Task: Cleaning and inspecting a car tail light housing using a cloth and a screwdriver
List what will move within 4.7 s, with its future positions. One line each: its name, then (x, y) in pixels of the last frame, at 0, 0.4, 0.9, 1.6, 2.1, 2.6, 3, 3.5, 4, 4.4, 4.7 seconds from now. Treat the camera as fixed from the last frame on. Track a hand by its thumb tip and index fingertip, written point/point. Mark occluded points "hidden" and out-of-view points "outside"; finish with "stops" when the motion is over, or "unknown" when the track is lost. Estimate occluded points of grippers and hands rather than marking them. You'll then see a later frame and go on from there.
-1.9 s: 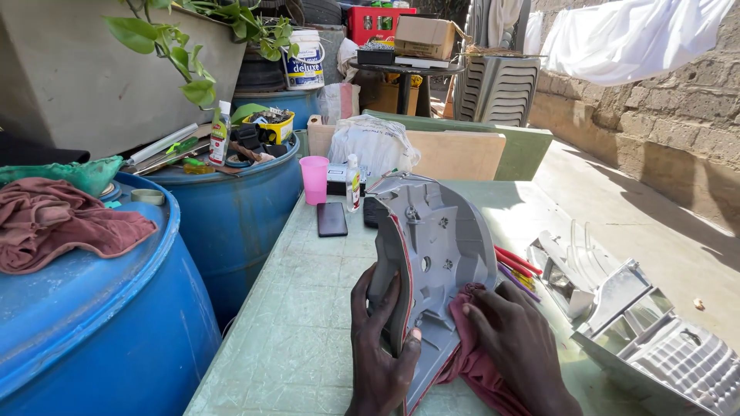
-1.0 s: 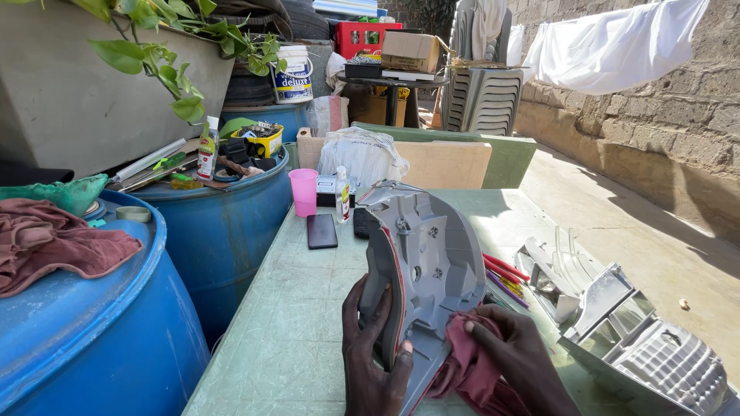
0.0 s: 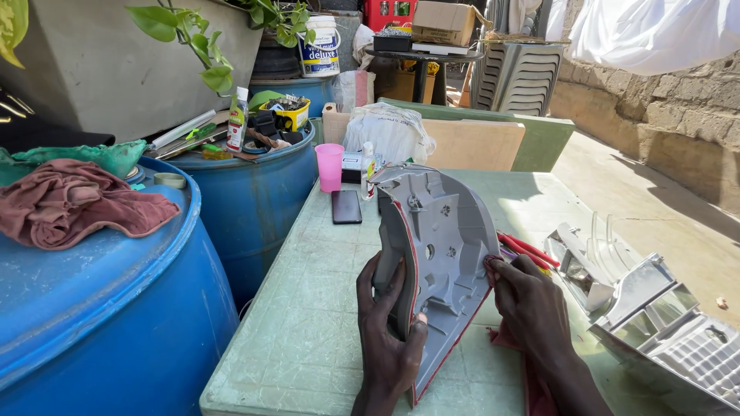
gray tail light housing with red rim: (438, 257) (441, 256) (443, 255) (436, 244) (440, 234) (454, 248) (459, 255) (463, 259) stops
maroon cloth: (530, 370) (522, 351) (515, 328) (463, 257) (498, 317) (499, 320) (501, 336) (503, 346) (511, 358) stops
left hand: (419, 324)/(409, 262) (418, 327)/(414, 264) (416, 325)/(412, 261) (415, 310)/(404, 265) (404, 280)/(389, 263) (416, 316)/(409, 268) (421, 310)/(411, 264) (425, 319)/(414, 267) (425, 318)/(412, 262) stops
right hand: (495, 271)/(489, 261) (499, 267)/(493, 269) (490, 264)/(486, 273) (455, 231)/(448, 236) (425, 272)/(412, 251) (413, 292)/(400, 270) (416, 313)/(403, 292) (423, 316)/(409, 302) (416, 317)/(405, 297) (418, 319)/(409, 309) (418, 314)/(410, 304)

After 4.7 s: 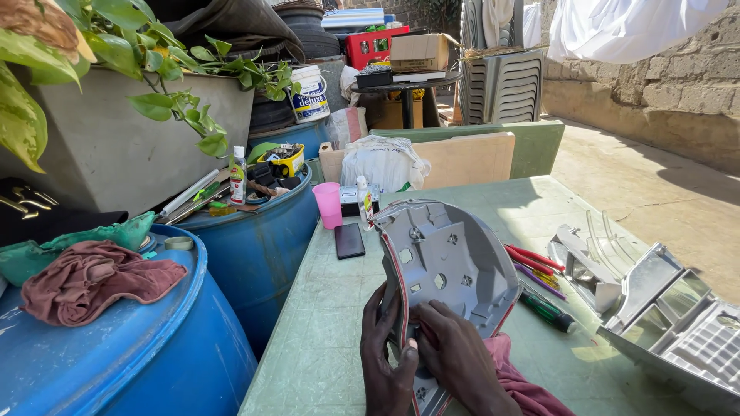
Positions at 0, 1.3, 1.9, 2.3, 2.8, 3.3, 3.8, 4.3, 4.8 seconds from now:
gray tail light housing with red rim: (445, 277) (437, 273) (443, 263) (433, 260) (450, 257) (454, 254) (458, 265) (452, 268) (451, 263)
maroon cloth: (509, 370) (500, 376) (494, 354) (495, 356) (498, 369) (484, 373) (473, 368) (473, 374) (403, 293)
left hand: (414, 339)/(400, 284) (411, 332)/(394, 279) (405, 241)/(399, 233) (390, 252)/(391, 228) (390, 257)/(398, 222) (389, 257)/(400, 220) (391, 263)/(404, 223) (388, 261)/(403, 227) (392, 261)/(398, 225)
right hand: (417, 335)/(407, 327) (414, 334)/(404, 330) (426, 327)/(407, 300) (422, 329)/(402, 315) (417, 346)/(411, 334) (406, 346)/(395, 304) (398, 317)/(404, 270) (405, 351)/(389, 313) (392, 300)/(410, 254)

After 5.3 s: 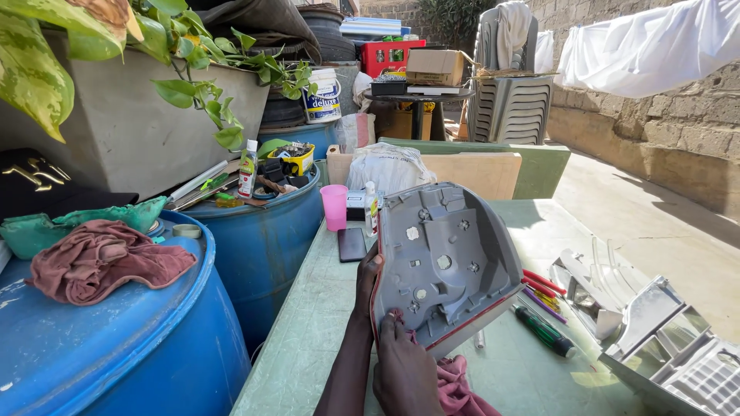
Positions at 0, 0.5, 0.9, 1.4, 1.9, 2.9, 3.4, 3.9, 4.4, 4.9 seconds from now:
gray tail light housing with red rim: (449, 265) (452, 265) (447, 257) (449, 258) (453, 261) (470, 262) (472, 272) (446, 269) (432, 273) (437, 252)
maroon cloth: (454, 384) (454, 383) (439, 377) (438, 386) (439, 388) (424, 344) (424, 338) (390, 342) (449, 348) (452, 290)
left hand: (381, 258)/(394, 235) (380, 258)/(396, 240) (382, 276)/(379, 263) (384, 248)/(407, 236) (375, 260)/(385, 254) (396, 258)/(411, 229) (401, 263)/(418, 232) (388, 257)/(399, 229) (403, 258)/(404, 230) (401, 256)/(395, 229)
right hand: (392, 359)/(391, 317) (394, 360)/(383, 312) (386, 349)/(390, 288) (377, 371)/(369, 299) (384, 361)/(381, 294) (416, 275)/(411, 229) (422, 284)/(421, 235) (393, 372)/(389, 312) (445, 268)/(432, 242) (437, 312)/(410, 275)

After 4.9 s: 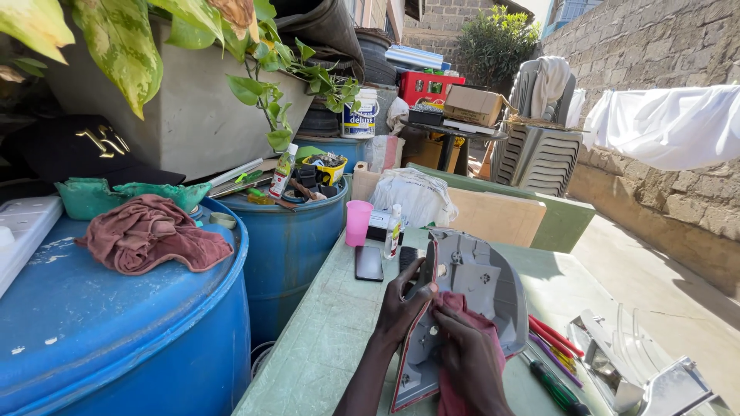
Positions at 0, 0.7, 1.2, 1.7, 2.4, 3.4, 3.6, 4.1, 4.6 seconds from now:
gray tail light housing with red rim: (469, 289) (467, 298) (477, 309) (475, 313) (465, 316) (465, 322) (465, 318) (471, 326) (478, 323)
maroon cloth: (476, 329) (482, 346) (518, 344) (520, 349) (515, 348) (514, 347) (512, 349) (517, 364) (516, 372)
left hand: (434, 286)/(428, 257) (446, 297)/(448, 259) (455, 308)/(457, 262) (455, 306)/(458, 264) (457, 304)/(457, 264) (461, 304)/(458, 266) (460, 305)/(457, 265) (463, 308)/(456, 264) (471, 309)/(460, 263)
right hand: (457, 349)/(434, 306) (499, 268)/(499, 236) (511, 261)/(506, 230) (497, 267)/(498, 231) (501, 256)/(499, 239) (502, 271)/(480, 232) (509, 277)/(496, 237) (486, 259)/(482, 231) (511, 275)/(515, 255)

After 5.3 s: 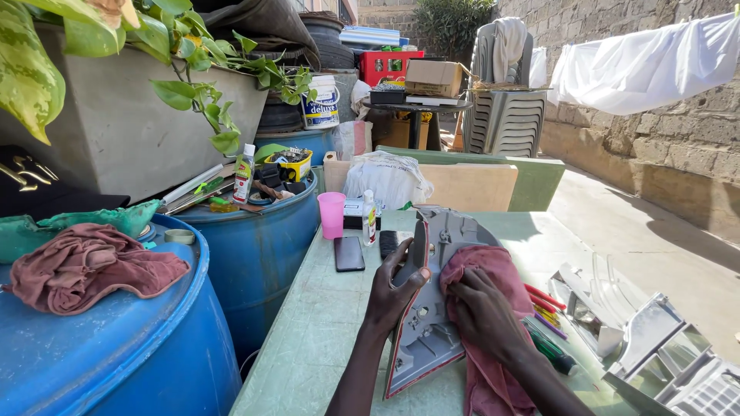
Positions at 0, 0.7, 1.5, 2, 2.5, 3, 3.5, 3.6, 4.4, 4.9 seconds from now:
gray tail light housing with red rim: (437, 289) (452, 278) (458, 261) (470, 250) (469, 247) (466, 247) (462, 250) (460, 247) (440, 251) (438, 256)
maroon cloth: (495, 295) (495, 318) (512, 309) (521, 299) (517, 293) (510, 277) (494, 288) (491, 281) (471, 303) (484, 302)
left hand: (425, 270)/(413, 237) (420, 264)/(415, 239) (434, 252)/(414, 238) (439, 256)/(434, 235) (437, 257)/(435, 234) (434, 252)/(434, 234) (429, 254)/(431, 234) (428, 252)/(430, 234) (417, 264)/(411, 239) (410, 262)/(411, 237)
right hand: (457, 305)/(447, 297) (434, 338)/(426, 333) (446, 295)/(446, 290) (454, 293)/(459, 287) (462, 295)/(459, 286) (458, 279)/(454, 276) (432, 310)/(431, 311) (440, 300)/(436, 297) (432, 345)/(418, 330) (472, 333)/(455, 323)

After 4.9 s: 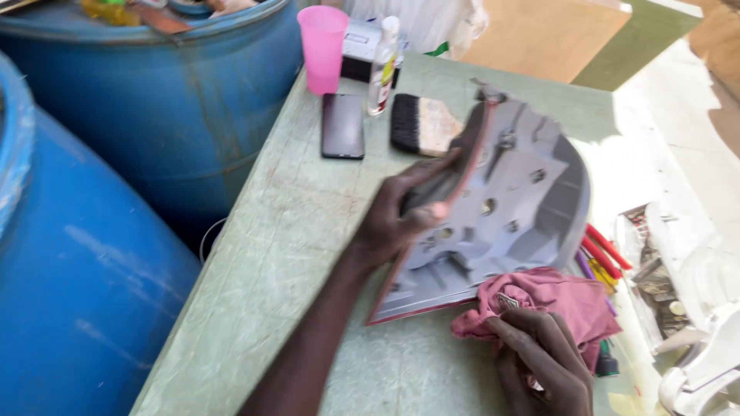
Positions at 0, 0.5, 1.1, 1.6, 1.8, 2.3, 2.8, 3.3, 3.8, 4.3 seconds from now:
maroon cloth: (549, 303) (538, 276) (557, 284) (578, 274) (572, 245) (579, 208) (605, 284) (598, 284) stops
left hand: (445, 213)/(455, 153) (429, 213)/(442, 149) (428, 224)/(453, 160) (430, 223)/(457, 162) (436, 222)/(464, 162) (437, 217)/(462, 157) (441, 221)/(462, 154) (443, 227)/(464, 159) (442, 222)/(464, 152) (439, 216)/(461, 149)
right hand: (512, 341)/(491, 322) (547, 303)/(535, 269) (541, 306)/(525, 281) (497, 288)/(481, 260) (501, 278)/(497, 248) (533, 224)/(531, 216) (522, 214)/(524, 181) (512, 206)/(522, 177) (513, 198)/(524, 181) (517, 197)/(523, 180)

